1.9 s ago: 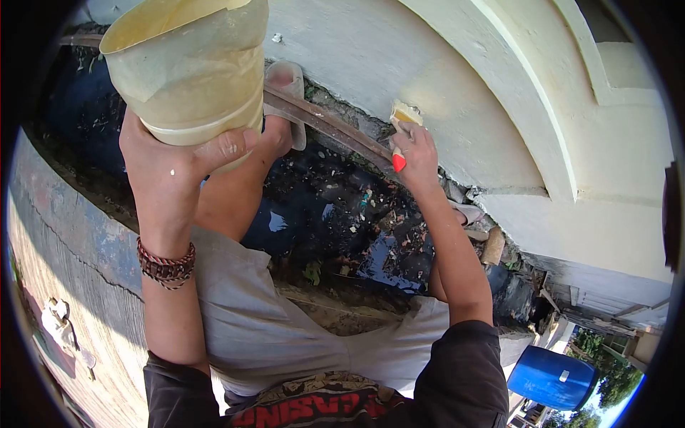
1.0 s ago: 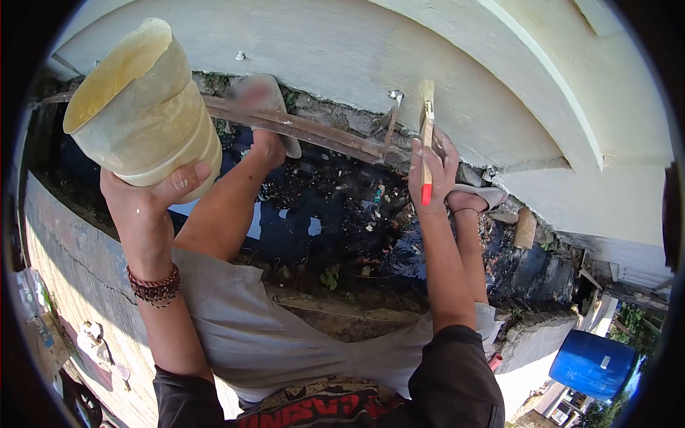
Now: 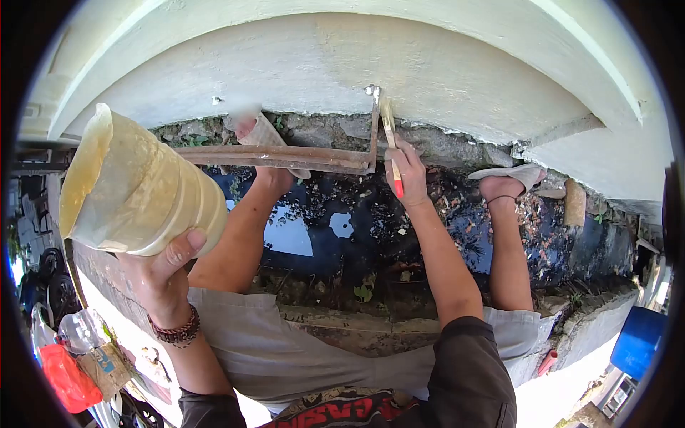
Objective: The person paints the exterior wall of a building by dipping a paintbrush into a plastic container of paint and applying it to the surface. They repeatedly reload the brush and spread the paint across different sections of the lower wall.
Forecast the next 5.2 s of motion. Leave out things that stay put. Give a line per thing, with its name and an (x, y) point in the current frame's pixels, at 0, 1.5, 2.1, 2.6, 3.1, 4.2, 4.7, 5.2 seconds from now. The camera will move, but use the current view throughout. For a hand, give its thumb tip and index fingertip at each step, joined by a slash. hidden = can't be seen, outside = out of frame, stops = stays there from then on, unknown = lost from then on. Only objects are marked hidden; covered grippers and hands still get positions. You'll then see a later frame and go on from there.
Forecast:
cut plastic paint container: (141, 187) (261, 220) (262, 324) (308, 286) (302, 302) (320, 321) (323, 283) (330, 272)
wooden paintbrush with red tip: (392, 148) (459, 193) outside outside outside outside outside outside
left hand: (192, 238)/(149, 186) (297, 255)/(199, 193) (287, 314)/(159, 285) (342, 282)/(205, 245) (340, 274)/(168, 270) (363, 297)/(200, 282) (333, 328)/(276, 247) (335, 322)/(286, 237)
right hand: (391, 157)/(392, 152) (466, 197)/(469, 186) unknown

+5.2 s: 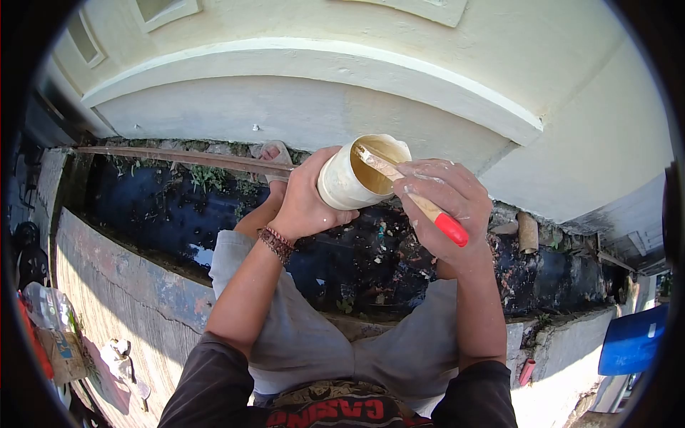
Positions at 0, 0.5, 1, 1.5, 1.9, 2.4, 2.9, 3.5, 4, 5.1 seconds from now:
cut plastic paint container: (363, 172) (361, 191) (354, 198) (354, 181) (353, 183) (338, 191) (330, 197) (378, 197) (386, 204) (368, 156)
wooden paintbrush with red tip: (409, 190) (417, 184) (408, 191) (385, 207) (396, 199) (391, 190) (386, 201) (420, 225) (465, 218) (544, 282)
left hand: (357, 213)/(350, 152) (354, 203)/(345, 157) (349, 204)/(344, 161) (349, 214)/(339, 158) (345, 215)/(337, 161) (331, 223)/(329, 166) (323, 228)/(326, 169) (363, 237)/(372, 178) (366, 226)/(373, 173) (385, 203)/(369, 157)
right hand: (407, 199)/(405, 181) (405, 193)/(416, 174) (404, 198)/(415, 180) (386, 225)/(379, 207) (386, 213)/(390, 200) (393, 196)/(407, 179) (397, 202)/(410, 185) (412, 233)/(419, 224) (479, 238)/(495, 224) (545, 293)/(546, 289)

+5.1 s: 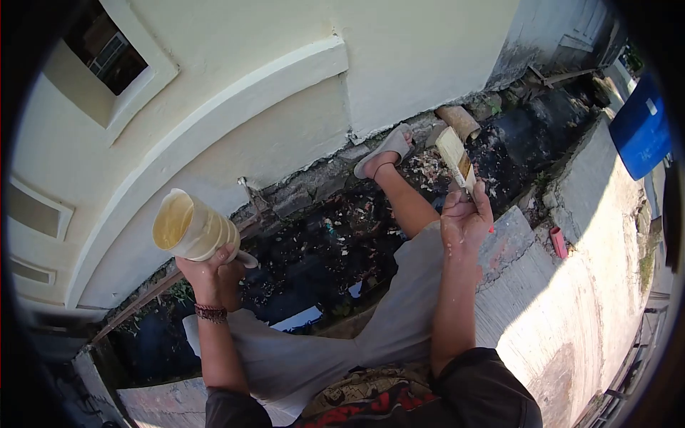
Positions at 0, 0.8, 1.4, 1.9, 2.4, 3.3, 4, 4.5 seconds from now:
cut plastic paint container: (195, 228) (238, 205) (239, 206) (231, 205) (229, 205) (226, 209) (207, 228) (195, 244)
wooden paintbrush with red tip: (463, 174) (381, 126) (351, 88) (333, 86) (321, 96) (299, 96) (347, 87) (248, 145)
left hand: (231, 247)/(202, 224) (273, 223)/(242, 200) (278, 227)/(247, 200) (270, 223)/(237, 199) (271, 223)/(234, 198) (268, 228)/(229, 199) (249, 241)/(205, 210) (238, 260)/(195, 221)
right hand: (474, 185)/(474, 178) (380, 132)/(386, 125) (346, 96)/(346, 83) (324, 104)/(327, 89) (316, 109)/(318, 95) (301, 114)/(300, 100) (339, 95)/(340, 88) (260, 153)/(256, 147)

